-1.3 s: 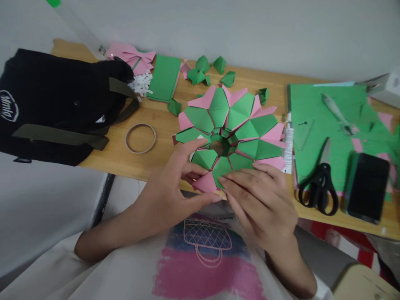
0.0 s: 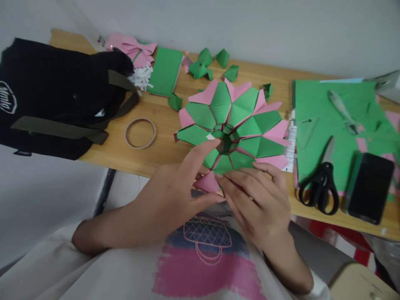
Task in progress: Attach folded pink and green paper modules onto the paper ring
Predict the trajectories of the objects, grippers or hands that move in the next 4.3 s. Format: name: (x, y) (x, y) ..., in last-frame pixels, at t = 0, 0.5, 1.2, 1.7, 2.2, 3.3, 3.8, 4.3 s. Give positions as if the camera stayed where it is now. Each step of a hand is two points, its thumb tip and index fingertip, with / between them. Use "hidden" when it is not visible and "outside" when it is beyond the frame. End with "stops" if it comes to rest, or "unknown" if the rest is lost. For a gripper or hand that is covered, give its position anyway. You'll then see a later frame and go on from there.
pink and green paper ring: (230, 137) (228, 133) (214, 140) (219, 140) (221, 142) (232, 139) (234, 133) (231, 133)
left hand: (220, 193)/(219, 144) (219, 181)/(225, 144) (172, 176)/(184, 150) (202, 179)/(204, 149) (203, 167)/(214, 135) (222, 161)/(231, 123) (211, 174)/(224, 154) (206, 184)/(218, 141)
right hand: (224, 186)/(218, 182) (221, 185)/(216, 179) (211, 176)/(206, 173) (220, 171)/(216, 169) (233, 181)/(225, 177) (227, 191)/(220, 185) (231, 188)/(224, 175) (230, 189)/(216, 179)

